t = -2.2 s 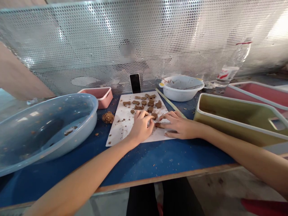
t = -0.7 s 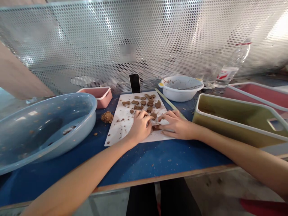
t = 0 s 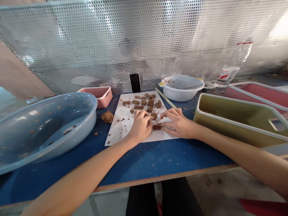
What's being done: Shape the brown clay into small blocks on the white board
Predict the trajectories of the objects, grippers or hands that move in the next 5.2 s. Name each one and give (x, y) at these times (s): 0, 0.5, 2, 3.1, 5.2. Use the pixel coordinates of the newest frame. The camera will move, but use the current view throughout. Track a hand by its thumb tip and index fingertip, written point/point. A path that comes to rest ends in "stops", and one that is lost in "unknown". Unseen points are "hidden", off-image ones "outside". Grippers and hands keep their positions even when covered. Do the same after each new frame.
right hand: (163, 128)/(159, 127) (162, 129)/(157, 126) (162, 132)/(159, 122) (161, 131)/(163, 123) unknown

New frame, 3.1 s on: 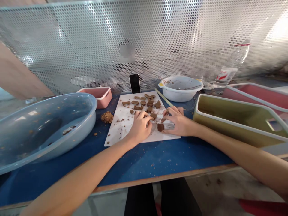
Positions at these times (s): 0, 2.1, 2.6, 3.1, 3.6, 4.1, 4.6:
left hand: (148, 121)/(153, 121) (149, 121)/(154, 121) (149, 121)/(154, 121) (150, 115)/(154, 111) (140, 109)/(147, 103) (131, 105)/(141, 105) (130, 105)/(146, 102)

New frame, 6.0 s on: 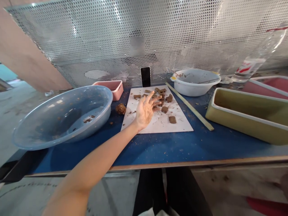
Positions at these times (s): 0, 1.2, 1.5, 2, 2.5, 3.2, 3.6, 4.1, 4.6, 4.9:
left hand: (144, 95)/(157, 91) (149, 95)/(158, 96) (164, 104)/(165, 104) (168, 108)/(168, 108) (163, 109)/(165, 106) (162, 111)/(166, 109) stops

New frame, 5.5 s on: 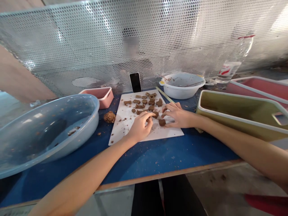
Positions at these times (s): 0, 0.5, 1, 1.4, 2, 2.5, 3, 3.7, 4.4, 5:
right hand: (163, 125)/(163, 119) (162, 126)/(163, 120) (161, 126)/(161, 121) (162, 125)/(158, 121) (159, 126)/(157, 121) (160, 125)/(158, 121) (164, 129)/(161, 129) (165, 128)/(160, 129) (165, 124)/(159, 123) (165, 125)/(160, 123)

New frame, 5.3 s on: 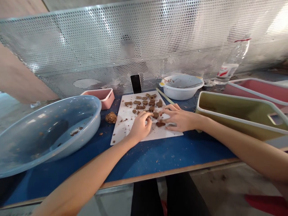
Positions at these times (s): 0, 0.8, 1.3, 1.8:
left hand: (149, 118)/(154, 117) (149, 119)/(154, 117) (152, 119)/(156, 119) (161, 123)/(159, 122)
right hand: (166, 128)/(161, 125) (177, 104)/(159, 101) (182, 98)/(160, 96) (178, 100)/(160, 101)

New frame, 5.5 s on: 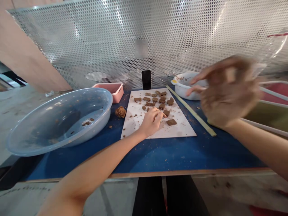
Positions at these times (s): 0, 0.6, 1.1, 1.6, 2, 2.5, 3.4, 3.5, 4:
left hand: (163, 111)/(165, 120) (163, 114)/(165, 115) (162, 114)/(165, 116) (161, 114)/(164, 116) (160, 114)/(164, 116) (160, 115)/(164, 117) (160, 115)/(164, 117) (163, 116)/(166, 118) (166, 120)/(166, 121)

